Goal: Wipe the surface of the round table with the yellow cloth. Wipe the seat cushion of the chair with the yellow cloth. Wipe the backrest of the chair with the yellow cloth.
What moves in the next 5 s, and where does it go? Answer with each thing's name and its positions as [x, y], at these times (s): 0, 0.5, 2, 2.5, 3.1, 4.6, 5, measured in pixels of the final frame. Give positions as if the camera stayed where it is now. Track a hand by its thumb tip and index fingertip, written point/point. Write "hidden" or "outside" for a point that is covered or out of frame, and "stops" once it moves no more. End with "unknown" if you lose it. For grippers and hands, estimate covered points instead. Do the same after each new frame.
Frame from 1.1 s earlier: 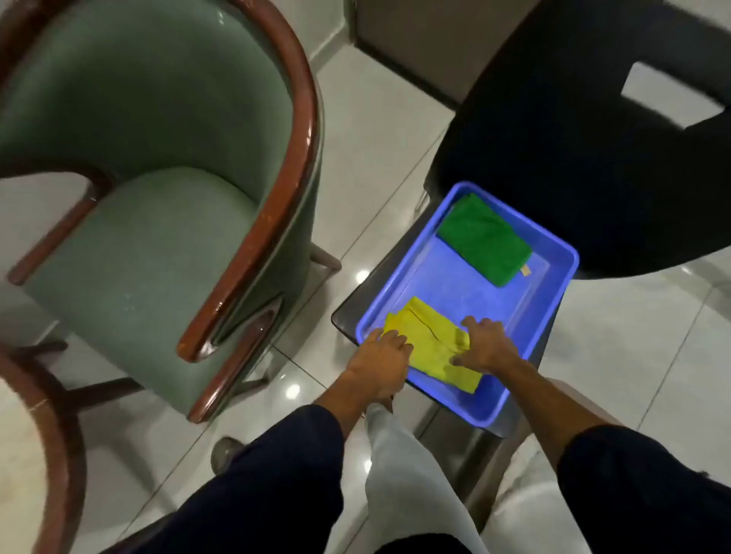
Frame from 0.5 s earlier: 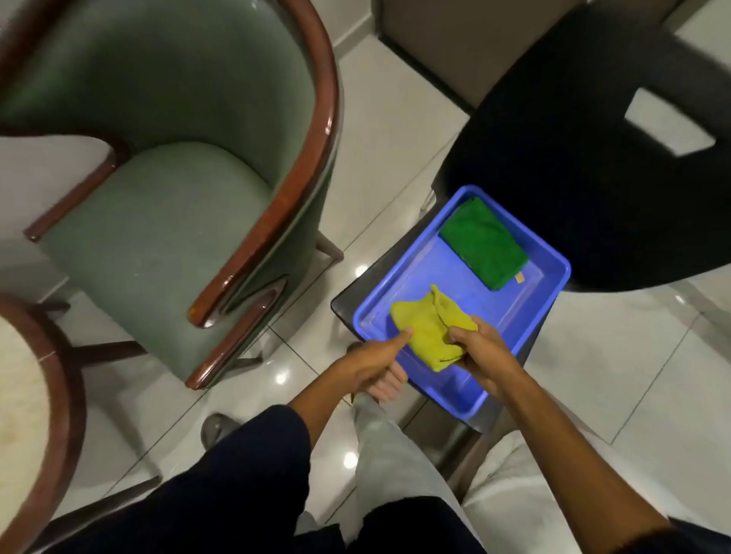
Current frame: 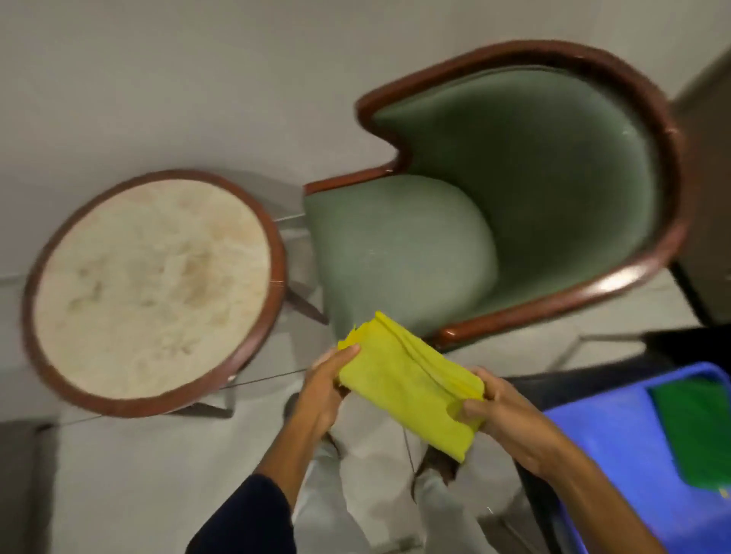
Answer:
yellow cloth: [411, 383] [240, 308] [229, 245] [294, 265] [417, 251] [379, 252] [583, 160]
left hand: [359, 351]/[365, 345] [181, 322]/[185, 311] [176, 283]/[155, 273] [232, 254]/[221, 239] [287, 248]/[276, 227] [391, 232]/[389, 229] [561, 123]/[589, 114]
right hand: [457, 414]/[445, 381] [262, 285]/[287, 265] [208, 244]/[215, 223] [300, 259]/[305, 237] [407, 239]/[430, 231] [383, 251]/[403, 234] [626, 162]/[636, 160]

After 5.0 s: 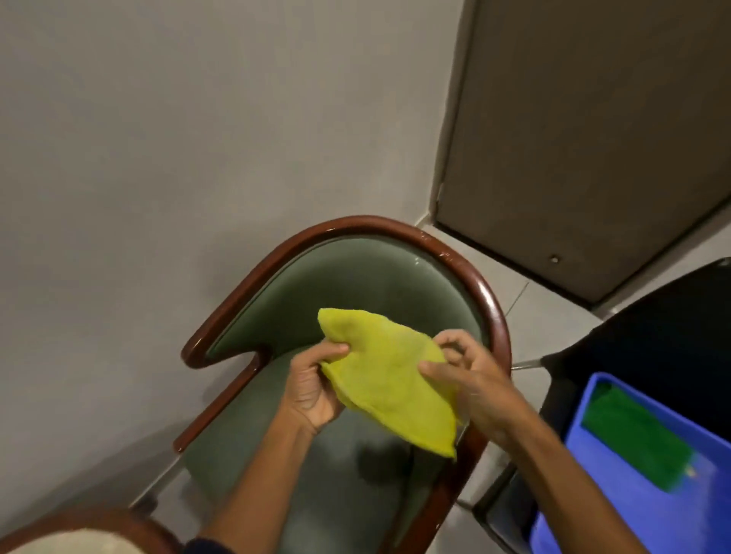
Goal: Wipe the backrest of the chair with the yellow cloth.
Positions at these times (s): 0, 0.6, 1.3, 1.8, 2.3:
yellow cloth: [388, 377] [472, 328] [349, 237] [413, 279] [389, 371]
left hand: [352, 352]/[368, 334] [391, 356]/[385, 345] [276, 298]/[263, 259] [276, 303]/[263, 260] [346, 336]/[362, 366]
right hand: [419, 371]/[427, 348] [457, 332]/[505, 306] [324, 243]/[329, 213] [412, 292]/[404, 261] [411, 347]/[401, 344]

